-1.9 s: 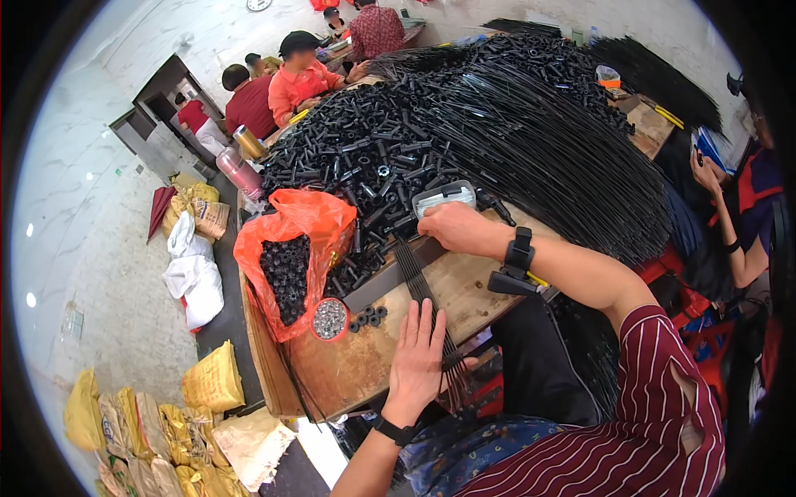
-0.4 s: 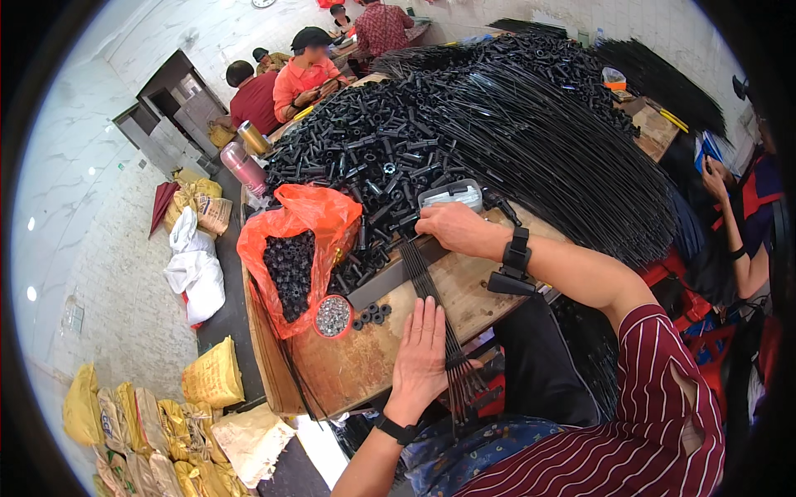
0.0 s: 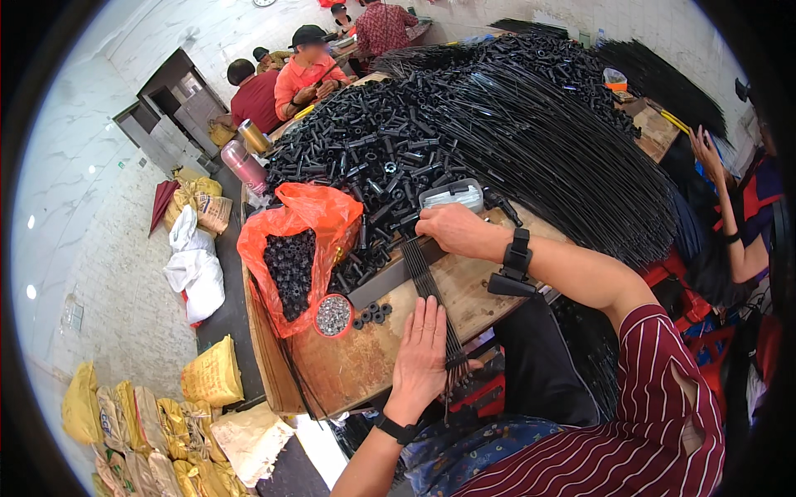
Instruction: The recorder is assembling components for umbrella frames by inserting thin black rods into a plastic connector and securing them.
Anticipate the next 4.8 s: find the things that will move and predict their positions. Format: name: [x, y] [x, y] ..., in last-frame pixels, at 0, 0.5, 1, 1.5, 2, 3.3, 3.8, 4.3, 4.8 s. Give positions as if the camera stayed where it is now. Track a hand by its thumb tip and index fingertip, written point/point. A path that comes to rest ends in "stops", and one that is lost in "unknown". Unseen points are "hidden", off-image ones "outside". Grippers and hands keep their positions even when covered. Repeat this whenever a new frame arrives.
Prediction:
left hand: [479, 363]/[439, 309] [478, 365]/[441, 307] [479, 363]/[440, 309] [477, 361]/[446, 311] [477, 359]/[449, 311] [481, 366]/[453, 318] stops
right hand: [436, 234]/[428, 234] [431, 237]/[417, 234] [436, 233]/[423, 226] [457, 198]/[460, 199] [447, 213]/[442, 213] [441, 230]/[436, 230] [440, 231]/[436, 232] [432, 234]/[427, 235] [434, 235]/[426, 236]

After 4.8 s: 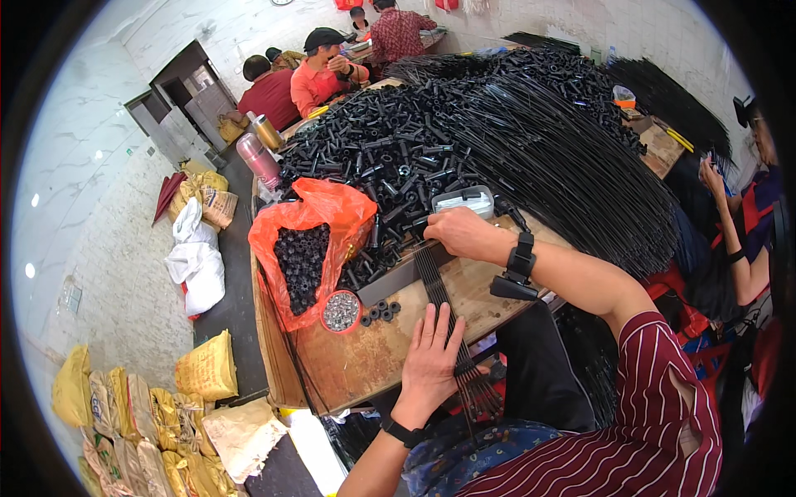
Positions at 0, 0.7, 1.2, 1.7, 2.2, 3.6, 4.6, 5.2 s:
thin metal wire: hidden hidden hidden hidden hidden [453, 290] [450, 302] [423, 345]
left hand: [485, 367]/[460, 319] [485, 367]/[461, 319] [483, 361]/[457, 315] [475, 368]/[466, 332] [478, 355]/[484, 346] [443, 317]/[440, 291] [459, 321]/[460, 298] [468, 360]/[474, 352]
right hand: [445, 239]/[436, 239] [448, 234]/[437, 232] [468, 201]/[461, 199] [470, 204]/[471, 204] [468, 199]/[468, 198] [507, 279]/[489, 272] [504, 296]/[476, 291] [456, 271]/[428, 259]

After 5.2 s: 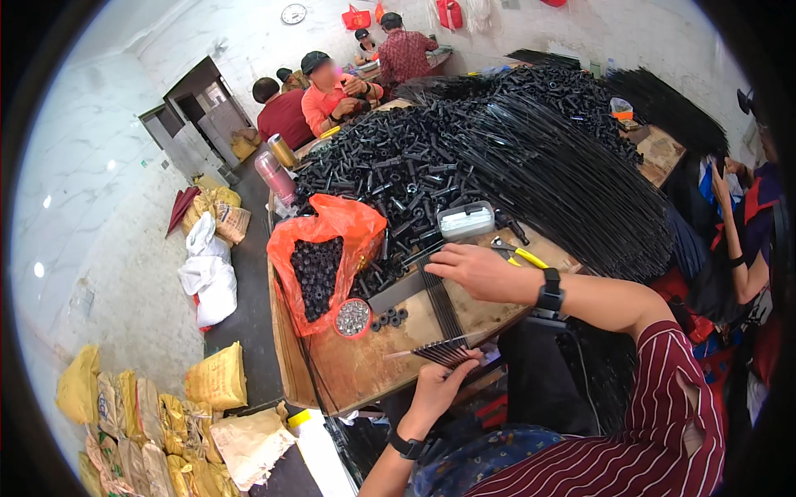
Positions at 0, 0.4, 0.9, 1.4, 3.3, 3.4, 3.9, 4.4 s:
bundle of thin black umbrella ribs: [449, 326] [395, 354] [348, 318] [403, 379] [462, 327] [460, 335] [427, 350] [437, 349]
thin metal wire: [429, 348] hidden hidden hidden hidden [435, 322] [401, 340] hidden
left hand: [471, 362]/[477, 354] [424, 353]/[437, 345] [268, 279]/[283, 269] [378, 333]/[330, 308] [466, 338]/[484, 348] [465, 354]/[483, 360] [386, 364]/[393, 348] [428, 302]/[426, 296]
right hand: [460, 279]/[434, 268] [441, 284]/[418, 279] [442, 344]/[445, 352] [493, 414]/[495, 412] [457, 325]/[445, 320] [442, 335]/[432, 335] [412, 343]/[415, 355] [442, 326]/[425, 352]

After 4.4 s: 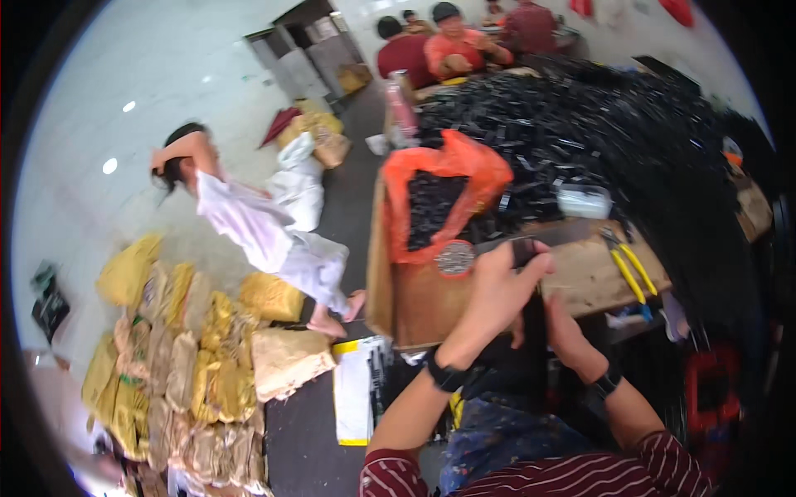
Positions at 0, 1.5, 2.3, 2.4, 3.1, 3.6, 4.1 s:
bundle of thin black umbrella ribs: [532, 311] [554, 327] [550, 324] [552, 325] [556, 333] [569, 316] [574, 327]
left hand: [544, 259]/[542, 254] [530, 302]/[536, 292] [518, 290]/[538, 285] [513, 289]/[534, 279] [499, 296]/[525, 290] [583, 319]/[571, 283] [537, 224]/[532, 222]
right hand: [540, 290]/[515, 312] [559, 277]/[554, 283] [540, 314]/[529, 313] [541, 315]/[530, 313] [538, 321]/[529, 323] [547, 315]/[539, 305] [559, 300]/[553, 306]

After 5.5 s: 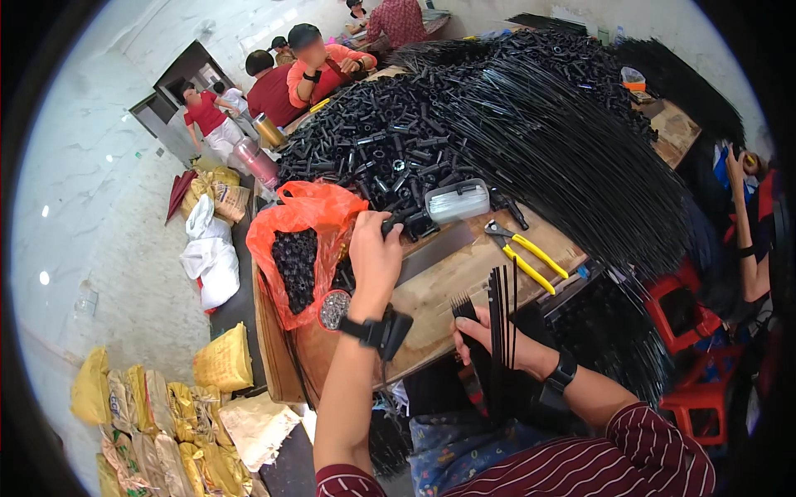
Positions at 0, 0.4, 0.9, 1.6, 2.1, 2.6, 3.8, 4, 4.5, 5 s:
bundle of thin black umbrella ribs: [494, 345] [478, 361] [472, 363] [465, 365] [463, 370] [464, 370] [444, 362] [445, 369] [453, 373] [447, 377]
black plastic connector: [391, 225] [380, 317] [374, 327] [376, 327] [375, 347] [387, 351] [379, 353] [379, 352] [366, 343] [375, 313]
small black plastic connector: hidden [411, 314] [408, 327] [410, 330] [409, 330] [412, 331] [406, 328] [408, 331] [425, 330] [409, 343]
left hand: [397, 233]/[393, 226] [407, 314]/[403, 294] [404, 326]/[399, 311] [407, 329]/[401, 313] [402, 341]/[403, 334] [415, 352]/[407, 328] [407, 347]/[402, 328] [402, 349]/[399, 331] [392, 335]/[393, 314] [386, 306]/[404, 297]
right hand: [461, 320]/[457, 332] [446, 341]/[442, 353] [438, 350]/[432, 351] [433, 355]/[433, 355] [435, 355]/[427, 352] [435, 353]/[428, 348] [426, 350]/[414, 345] [425, 353]/[415, 353] [438, 346]/[419, 344] [422, 355]/[420, 362]

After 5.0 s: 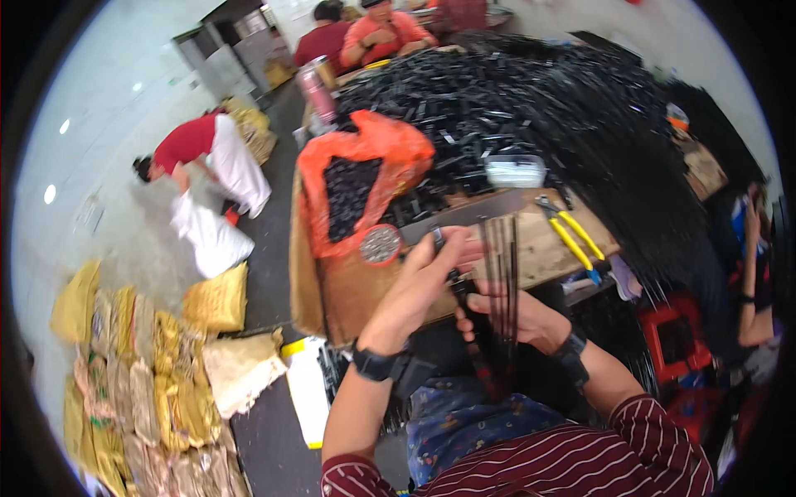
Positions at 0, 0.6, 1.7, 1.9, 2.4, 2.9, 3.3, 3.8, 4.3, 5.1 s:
bundle of thin black umbrella ribs: [491, 326] [495, 324] [499, 339] [499, 340] [497, 342] [499, 340] [501, 341] [500, 343] [497, 336] [466, 316]
black plastic connector: [439, 244] [437, 247] [438, 249] [441, 250] [446, 258] [450, 268] [450, 269] [447, 270] [447, 262] [453, 240]
left hand: [458, 235]/[468, 235] [451, 253]/[448, 238] [454, 255]/[447, 241] [456, 257]/[449, 241] [460, 265]/[454, 248] [464, 296]/[461, 271] [461, 298]/[461, 273] [468, 295]/[460, 271] [448, 285]/[459, 265] [457, 265]/[457, 257]

